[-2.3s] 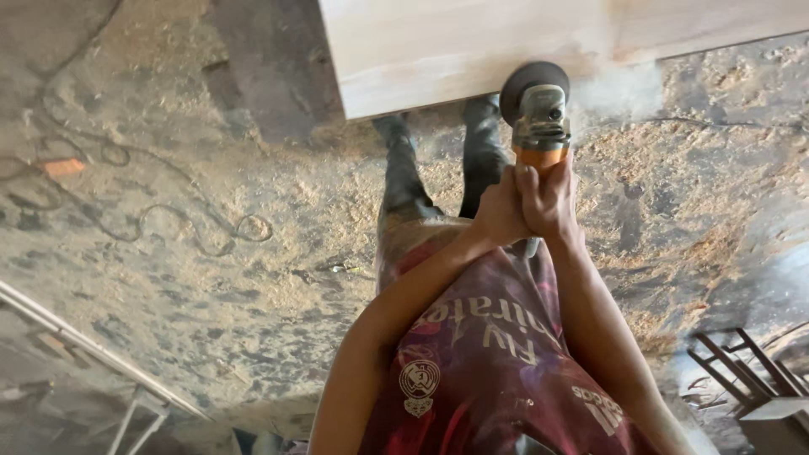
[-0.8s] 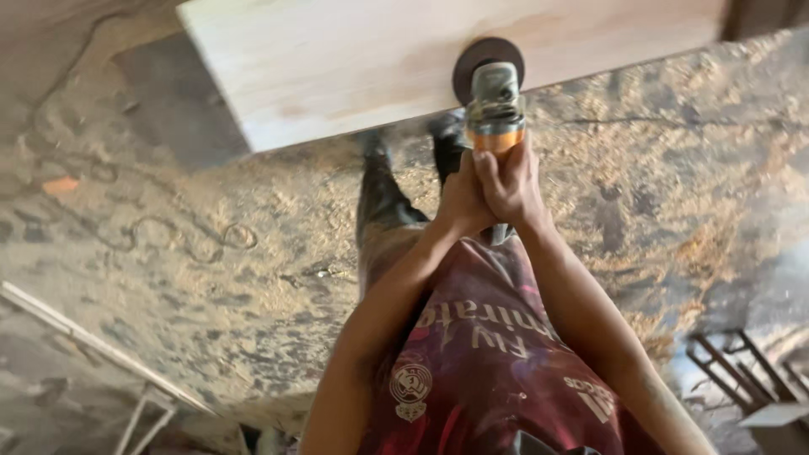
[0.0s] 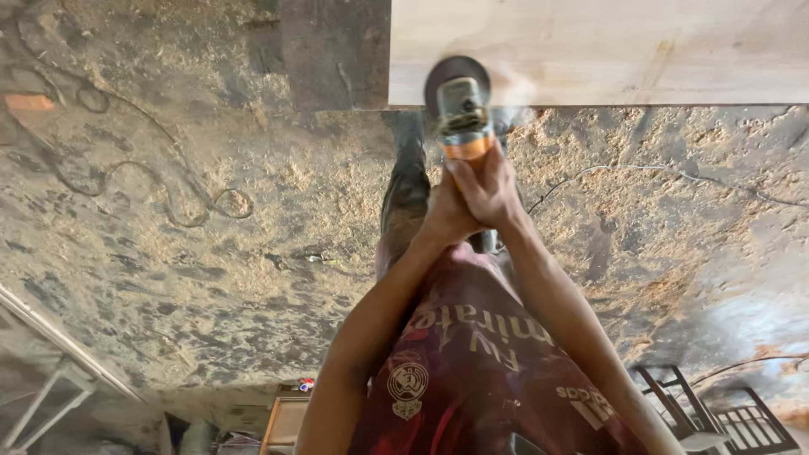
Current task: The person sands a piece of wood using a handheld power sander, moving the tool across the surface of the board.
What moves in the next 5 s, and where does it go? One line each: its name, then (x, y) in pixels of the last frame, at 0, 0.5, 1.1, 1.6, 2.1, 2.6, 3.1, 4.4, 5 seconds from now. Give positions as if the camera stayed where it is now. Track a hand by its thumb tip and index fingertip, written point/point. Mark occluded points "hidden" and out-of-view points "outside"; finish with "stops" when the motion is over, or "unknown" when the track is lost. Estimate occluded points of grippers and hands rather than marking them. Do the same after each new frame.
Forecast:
orange and grey disc sander: (466, 142) (614, 142) (692, 132) (626, 136) (662, 129) (437, 103) (604, 123) (678, 115) (698, 114)
left hand: (503, 217)/(470, 162) (620, 217)/(589, 168) (675, 198)/(648, 151) (635, 212)/(614, 165) (638, 208)/(615, 151) (499, 174)/(462, 117) (607, 205)/(575, 150) (668, 180)/(633, 140) (699, 196)/(666, 141)
right hand: (457, 159)/(467, 145) (606, 157)/(606, 153) (682, 145)/(672, 135) (635, 150)/(627, 136) (651, 145)/(643, 134) (437, 125)/(449, 107) (592, 138)/(589, 136) (680, 131)/(671, 115) (702, 126)/(702, 111)

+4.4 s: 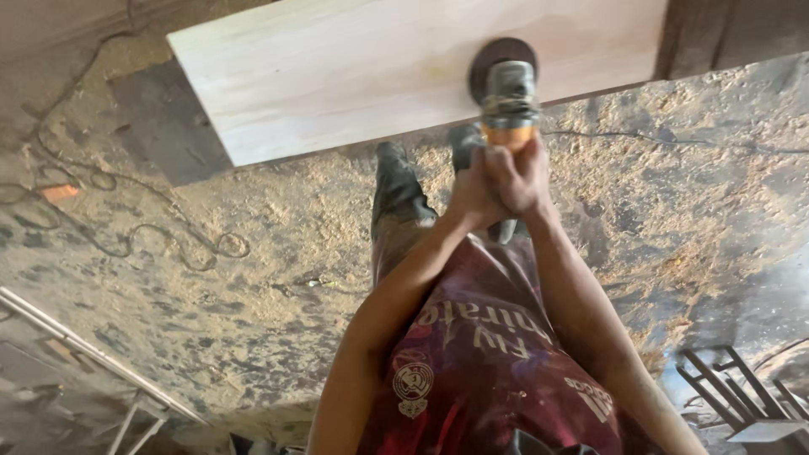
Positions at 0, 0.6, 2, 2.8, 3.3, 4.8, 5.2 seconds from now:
orange and grey disc sander: (509, 129) (526, 125) (426, 130) (641, 97) (505, 103) (393, 125) (415, 128)
left hand: (523, 189)/(493, 153) (551, 200)/(517, 151) (486, 195)/(450, 157) (628, 185)/(597, 130) (556, 183)/(522, 134) (439, 190)/(414, 152) (463, 189)/(423, 148)
right hand: (498, 149)/(499, 132) (517, 141)/(527, 123) (423, 153)/(435, 125) (628, 110)/(621, 108) (506, 121)/(519, 92) (373, 154)/(386, 126) (394, 155)/(408, 133)

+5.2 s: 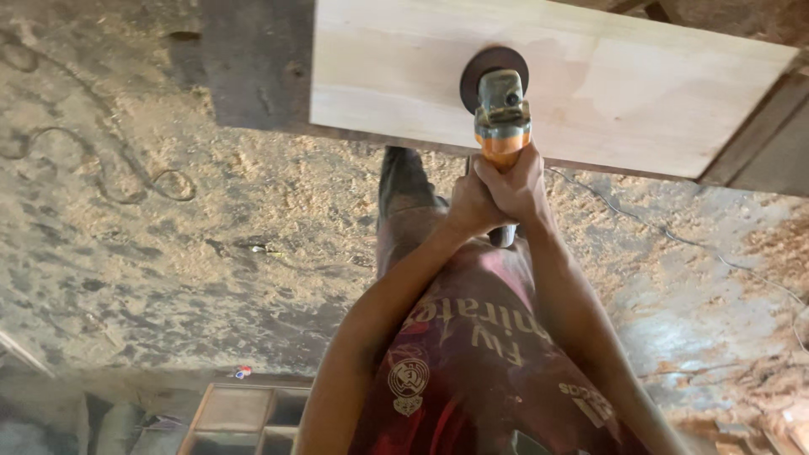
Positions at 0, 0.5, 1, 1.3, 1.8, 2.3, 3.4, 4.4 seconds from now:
orange and grey disc sander: (503, 139) (665, 178) (697, 164) (592, 128) (416, 94) (435, 119) (489, 113) (479, 100)
left hand: (526, 211)/(496, 159) (645, 251)/(637, 215) (647, 237)/(639, 181) (583, 209)/(563, 149) (451, 177)/(424, 120) (473, 196)/(454, 148) (508, 195)/(493, 155) (506, 180)/(489, 136)
right hand: (482, 160)/(496, 142) (644, 189)/(644, 187) (675, 173)/(670, 176) (563, 145)/(578, 134) (393, 115)/(405, 95) (414, 141)/(433, 122) (466, 131)/(487, 112) (462, 118)/(486, 96)

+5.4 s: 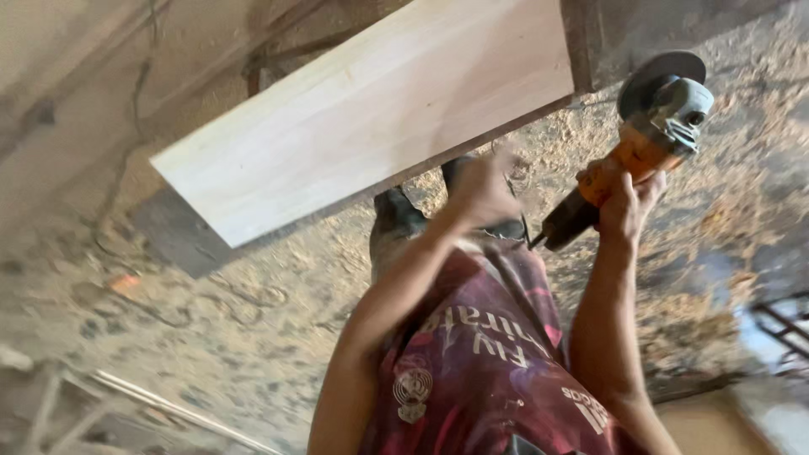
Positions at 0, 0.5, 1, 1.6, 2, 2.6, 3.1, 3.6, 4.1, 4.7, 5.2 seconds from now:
orange and grey disc sander: (638, 152) (615, 175) (558, 180) (618, 165) (597, 174) (633, 161) (562, 135) (563, 68) (430, 114) (560, 59) (679, 3)
pale wooden board: (386, 114) (410, 109) (431, 111) (440, 129) (432, 133) (429, 126) (448, 114) (463, 102) (473, 96) (464, 98) (465, 97)
left hand: (535, 194)/(525, 140) (430, 91)/(381, 26) (426, 96)/(388, 42) (401, 121)/(367, 84) (396, 124)/(359, 86) (399, 121)/(361, 83) (361, 139)/(320, 127) (357, 153)/(319, 141) (345, 158)/(318, 141) stops
right hand: (614, 166)/(634, 150) (582, 194)/(592, 177) (551, 203)/(561, 174) (604, 185)/(626, 160) (584, 194)/(602, 163) (610, 174)/(632, 151) (553, 161)/(566, 135) (540, 93)/(568, 56) (436, 142)/(454, 100) (540, 85)/(563, 47) (650, 38)/(659, 12)

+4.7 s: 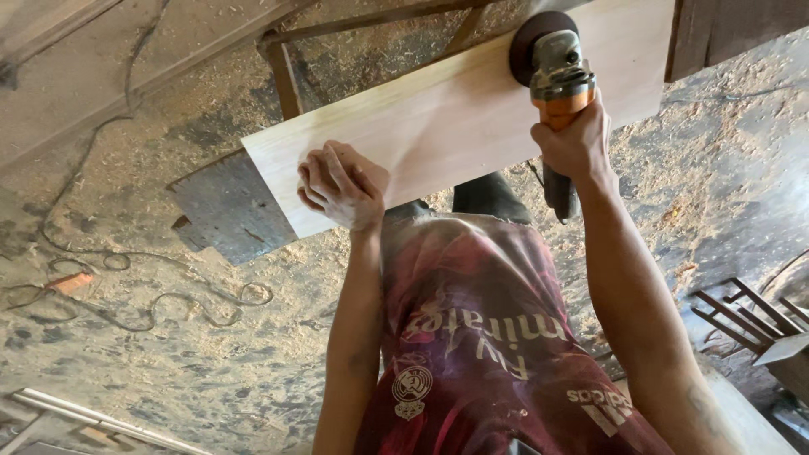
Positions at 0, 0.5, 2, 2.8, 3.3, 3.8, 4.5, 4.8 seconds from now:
orange and grey disc sander: (562, 101) (663, 65) (614, 86) (513, 131) (673, 102) (529, 134) (738, 158) (702, 219)
pale wooden board: (461, 116) (470, 112) (452, 115) (454, 107) (466, 109) (472, 95) (454, 98) (459, 85)
left hand: (354, 168)/(327, 148) (355, 168)/(326, 148) (341, 162)/(310, 147) (342, 156)/(312, 144) (346, 160)/(316, 142) (356, 179)/(329, 156) (365, 172)/(357, 143) (369, 189)/(361, 135)
right hand: (543, 122)/(566, 91) (637, 91)/(646, 70) (592, 111)/(609, 84) (510, 157)/(515, 129) (649, 124)/(661, 99) (518, 163)/(534, 129) (716, 161)/(741, 140) (692, 208)/(695, 209)

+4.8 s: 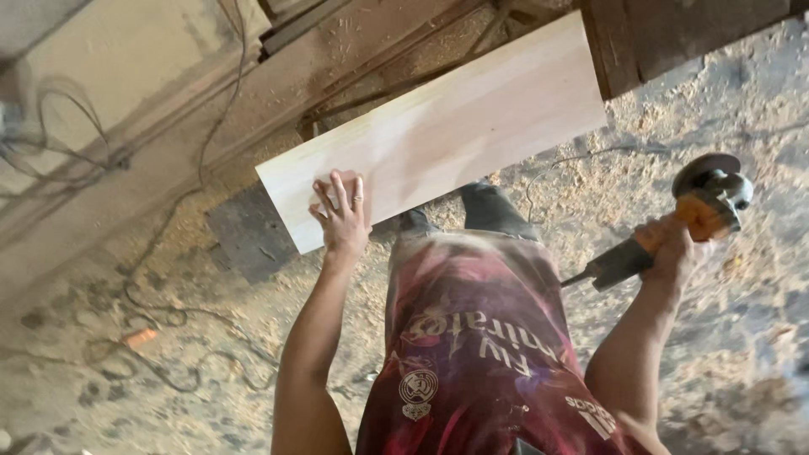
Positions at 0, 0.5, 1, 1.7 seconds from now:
orange and grey disc sander: (683, 225) (651, 276) (650, 257) (681, 205)
pale wooden board: (436, 133) (448, 123) (407, 116) (400, 75)
left hand: (369, 223)/(358, 175) (358, 202)/(370, 162) (334, 175)/(334, 172) (338, 168)/(316, 164)
right hand: (669, 216)/(674, 216) (640, 270)/(663, 277) (642, 250)/(655, 249) (672, 197)/(690, 192)

